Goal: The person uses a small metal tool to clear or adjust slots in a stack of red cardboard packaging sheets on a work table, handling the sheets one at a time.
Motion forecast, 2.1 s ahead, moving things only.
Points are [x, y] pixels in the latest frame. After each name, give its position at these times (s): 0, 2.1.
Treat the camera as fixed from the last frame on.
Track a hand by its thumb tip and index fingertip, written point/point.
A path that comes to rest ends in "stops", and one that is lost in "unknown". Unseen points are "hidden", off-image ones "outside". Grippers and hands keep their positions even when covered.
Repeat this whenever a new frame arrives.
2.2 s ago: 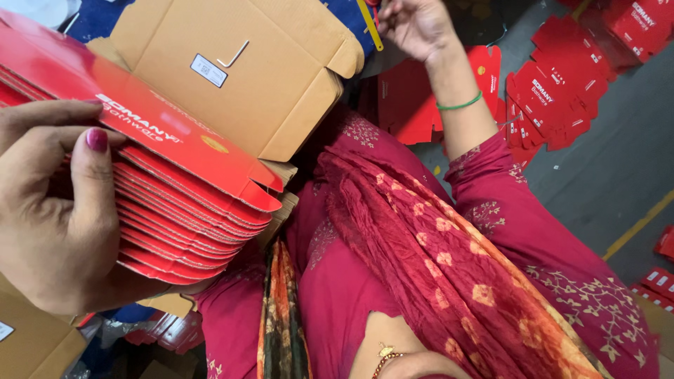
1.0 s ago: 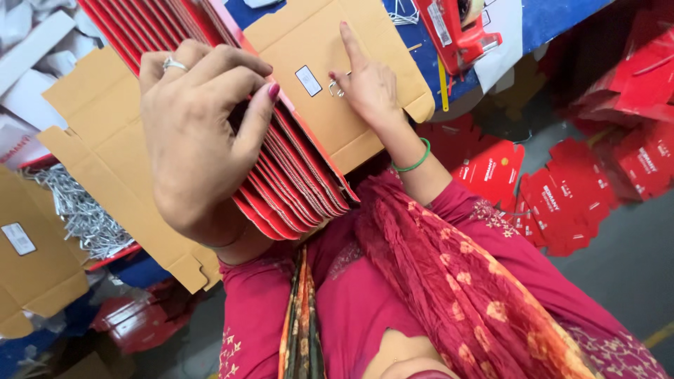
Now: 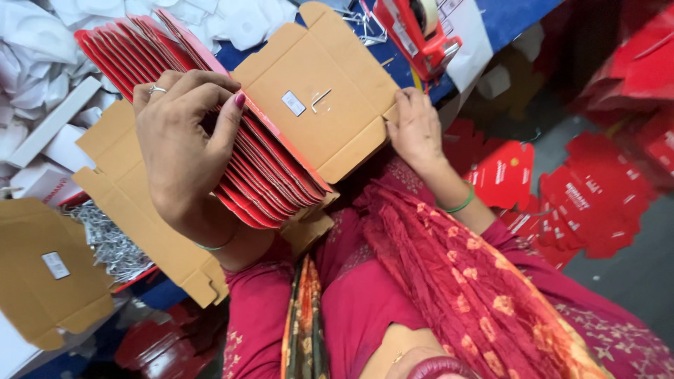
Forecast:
right hand: [390, 125]/[398, 91] [359, 12]/[362, 15]

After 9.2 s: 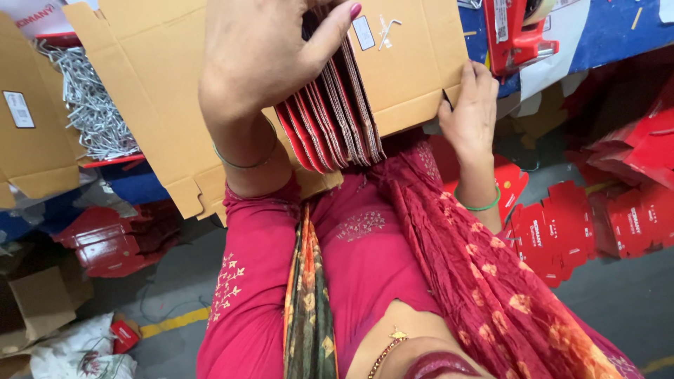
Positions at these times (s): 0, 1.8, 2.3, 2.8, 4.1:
right hand: [446, 98]/[469, 61] outside unknown

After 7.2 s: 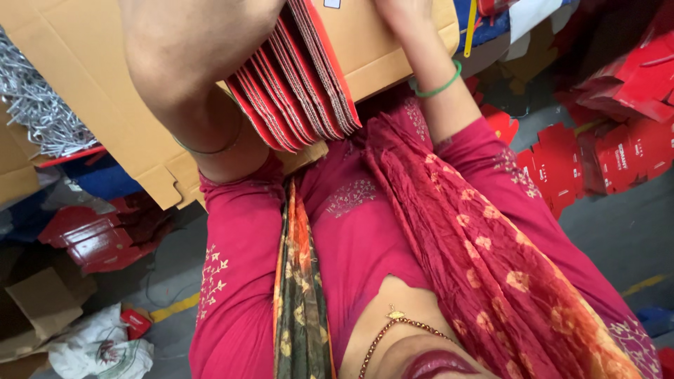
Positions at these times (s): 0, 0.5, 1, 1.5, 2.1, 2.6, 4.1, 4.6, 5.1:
brown and red flat box sheet: [374, 26] [374, 26] [389, 12] [385, 7] hidden hidden hidden hidden hidden

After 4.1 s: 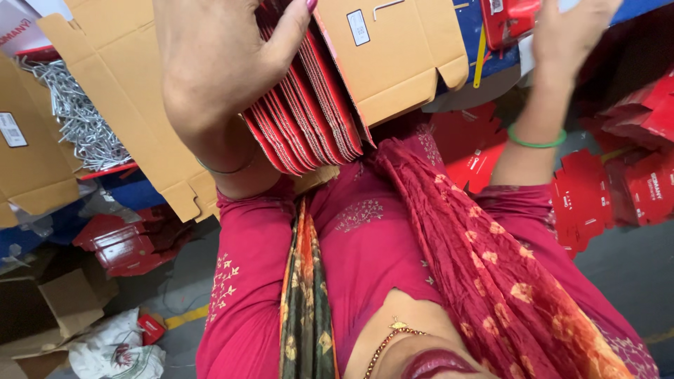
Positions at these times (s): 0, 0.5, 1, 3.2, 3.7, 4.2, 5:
stack of red cardboard sheets: hidden hidden [299, 77] hidden hidden [297, 86] [266, 90]
brown and red flat box sheet: [392, 37] [392, 37] [392, 37] [392, 37] [392, 37] [392, 37] [360, 26]
small metal hex key: [386, 6] [386, 6] [386, 6] hidden hidden [371, 13] [339, 7]

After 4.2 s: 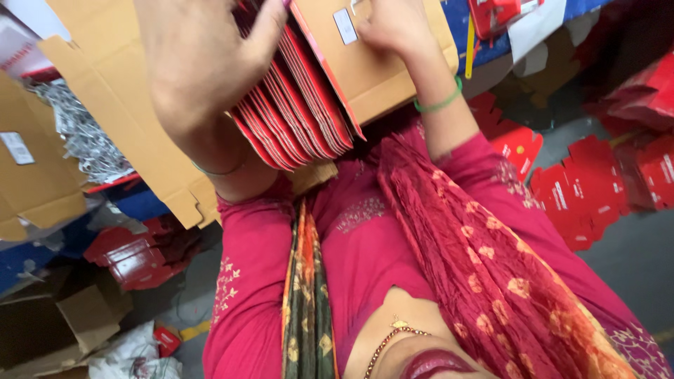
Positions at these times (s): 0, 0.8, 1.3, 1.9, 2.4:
stack of red cardboard sheets: [282, 82] [251, 88] [258, 90] [248, 77] [210, 45]
brown and red flat box sheet: [377, 42] [358, 10] [336, 25] hidden hidden
small metal hex key: [355, 4] outside outside hidden hidden
left hand: [266, 6]/outside [253, 1]/outside [257, 8]/[247, 17] [260, 28]/[259, 12] [316, 41]/[287, 24]
right hand: [372, 18]/[372, 1] [420, 60]/[444, 16] [393, 88]/[414, 46] [272, 184]/[282, 104] [269, 156]/[254, 113]

